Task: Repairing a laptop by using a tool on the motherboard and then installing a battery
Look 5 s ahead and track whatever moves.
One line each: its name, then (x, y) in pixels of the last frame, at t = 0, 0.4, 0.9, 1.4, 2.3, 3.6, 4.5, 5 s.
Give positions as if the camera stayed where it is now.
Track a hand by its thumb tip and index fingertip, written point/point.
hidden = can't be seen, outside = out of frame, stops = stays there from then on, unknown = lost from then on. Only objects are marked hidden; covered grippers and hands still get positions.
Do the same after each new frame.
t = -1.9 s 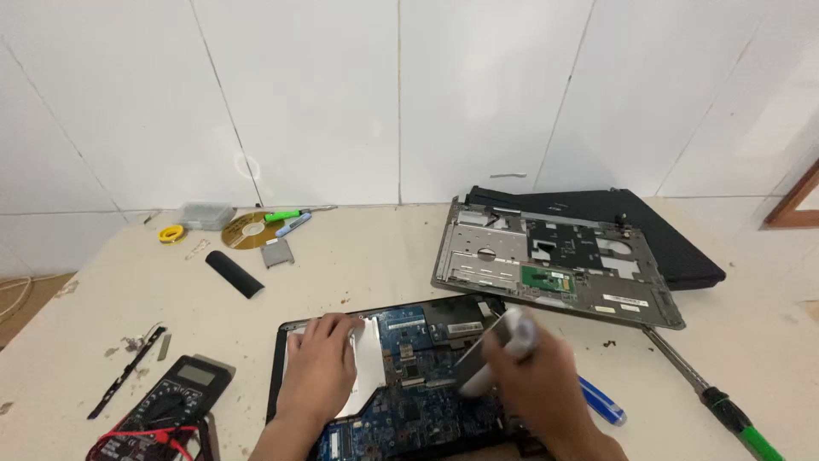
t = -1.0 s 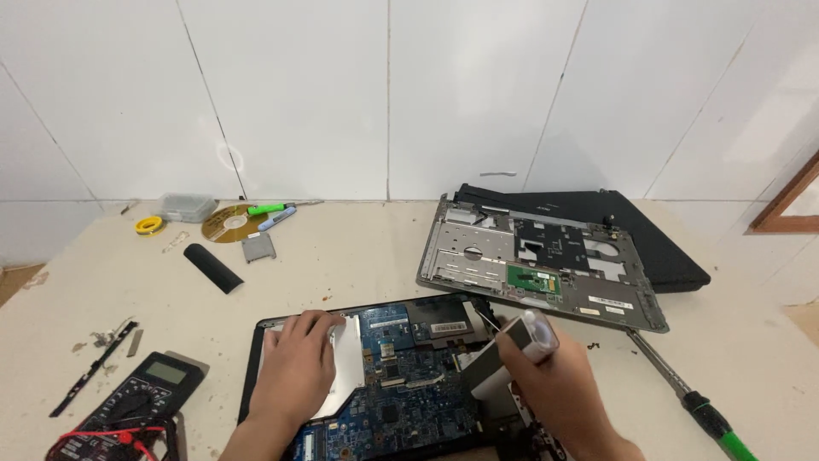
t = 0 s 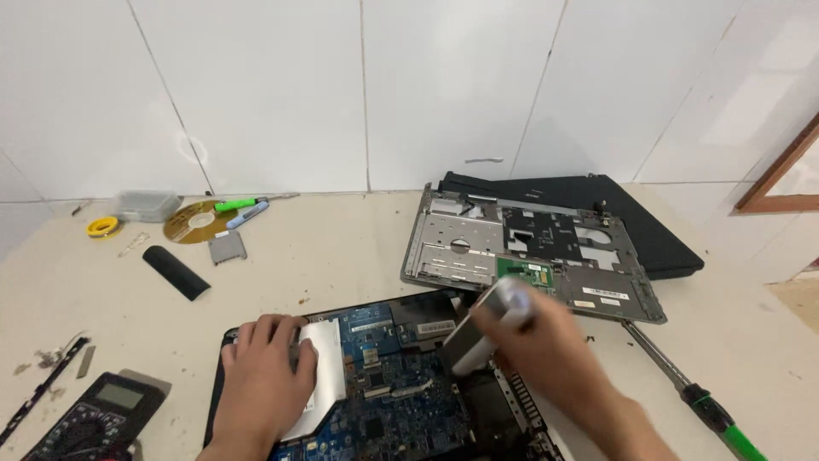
grey and white cleaning brush: (488, 325) (523, 308) (520, 314) (516, 318) (523, 306) (492, 332) (498, 311) (501, 325)
left hand: (308, 342)/(304, 326) (306, 341)/(304, 325) (305, 343)/(304, 327) (304, 342)/(303, 326) (304, 344)/(303, 325) (319, 348)/(325, 320) stops
right hand: (476, 316)/(487, 328) (512, 292)/(533, 308) (508, 301)/(530, 319) (506, 300)/(522, 320) (508, 298)/(523, 310) (489, 321)/(488, 319) (493, 299)/(500, 308) (502, 308)/(505, 321)

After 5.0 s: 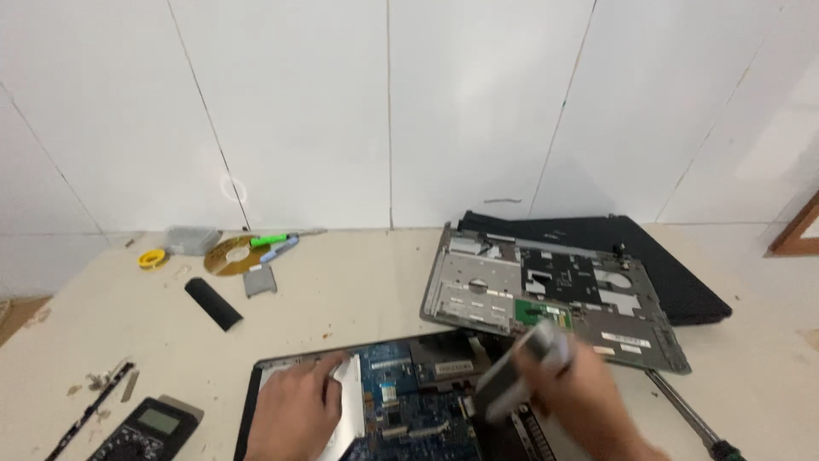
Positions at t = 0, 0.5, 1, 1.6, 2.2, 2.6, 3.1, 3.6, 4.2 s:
grey and white cleaning brush: (518, 369) (501, 379) (535, 372) (530, 357) (515, 378) (529, 362) (517, 378) (492, 375) (472, 359)
right hand: (519, 352)/(523, 365) (488, 369)/(498, 379) (524, 362)/(529, 366) (517, 348)/(530, 354) (508, 370)/(506, 367) (519, 351)/(528, 362) (513, 369)/(520, 368) (473, 361)/(496, 373) (459, 351)/(468, 354)

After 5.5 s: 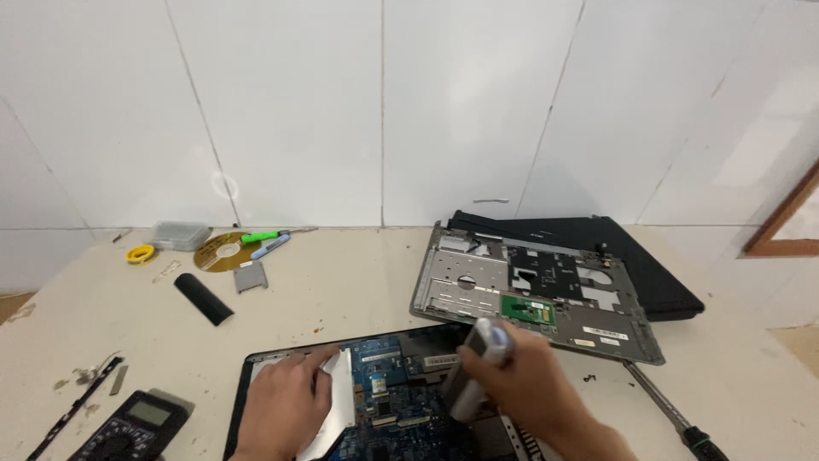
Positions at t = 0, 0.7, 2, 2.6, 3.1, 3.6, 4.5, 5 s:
grey and white cleaning brush: (475, 368) (465, 363) (455, 369) (460, 371) (468, 380) (509, 409) (407, 442) (396, 428)
right hand: (463, 356)/(474, 364) (450, 350)/(462, 358) (437, 352)/(461, 368) (449, 362)/(468, 369) (460, 363)/(467, 376) (500, 384)/(511, 407) (391, 434)/(397, 435) (384, 421)/(394, 425)

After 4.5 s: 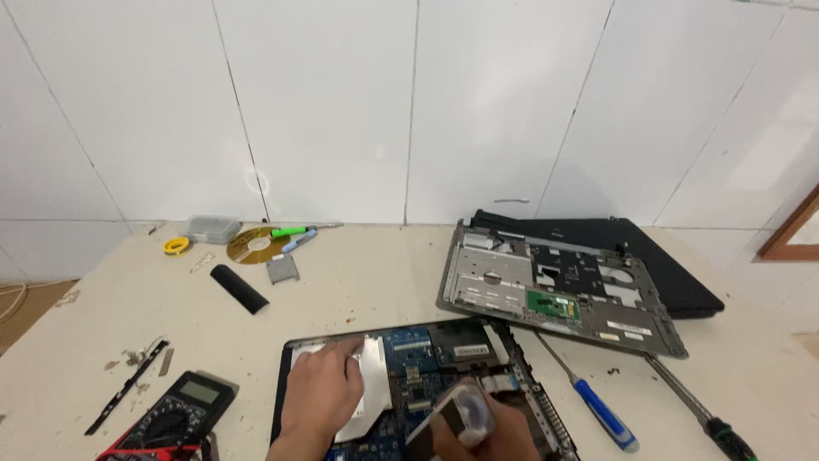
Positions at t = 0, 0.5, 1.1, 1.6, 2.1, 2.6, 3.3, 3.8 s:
grey and white cleaning brush: (448, 421) (435, 410) (431, 380) (445, 382) (524, 404) (544, 411) (476, 425) (445, 409)
right hand: (433, 413)/(437, 415) (425, 402)/(432, 407) (426, 368)/(442, 387) (434, 369)/(442, 390) (517, 376)/(529, 396) (540, 390)/(546, 403) (452, 420)/(464, 400) (433, 398)/(440, 404)

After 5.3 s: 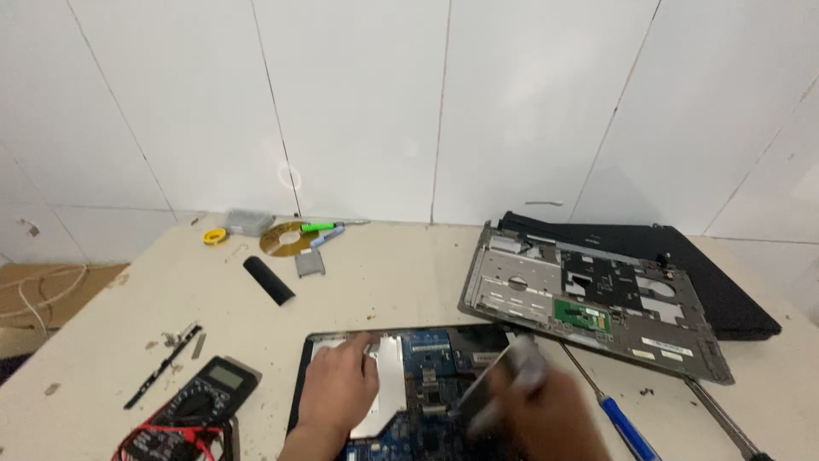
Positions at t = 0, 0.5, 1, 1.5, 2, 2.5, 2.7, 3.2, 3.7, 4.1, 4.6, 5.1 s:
grey and white cleaning brush: (500, 383) (521, 379) (521, 384) (520, 382) (533, 386) (536, 384) (534, 384) (528, 386) (525, 386) (527, 385) (518, 384) (492, 399)
right hand: (496, 375)/(507, 402) (514, 361)/(522, 368) (512, 364)/(522, 381) (507, 353)/(511, 370) (522, 361)/(529, 383) (523, 359)/(532, 384) (522, 359)/(532, 388) (512, 363)/(529, 385) (510, 365)/(530, 386) (509, 361)/(524, 380) (497, 364)/(514, 383) (469, 384)/(487, 390)

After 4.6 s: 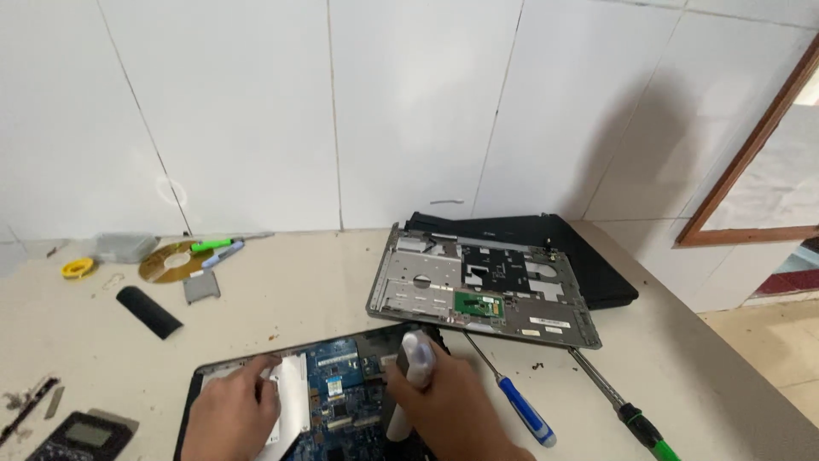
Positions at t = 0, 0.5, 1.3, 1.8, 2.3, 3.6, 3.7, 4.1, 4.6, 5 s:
grey and white cleaning brush: (408, 382) (385, 401) (301, 378) (365, 365) (332, 387) (344, 395) (346, 401) (355, 384) (384, 372) (417, 376)
right hand: (387, 366)/(405, 382) (360, 390)/(381, 392) (284, 372)/(306, 369) (348, 347)/(362, 356) (316, 384)/(336, 382) (334, 390)/(334, 399) (332, 395)/(334, 414) (345, 370)/(346, 385) (375, 357)/(388, 373) (410, 360)/(427, 374)

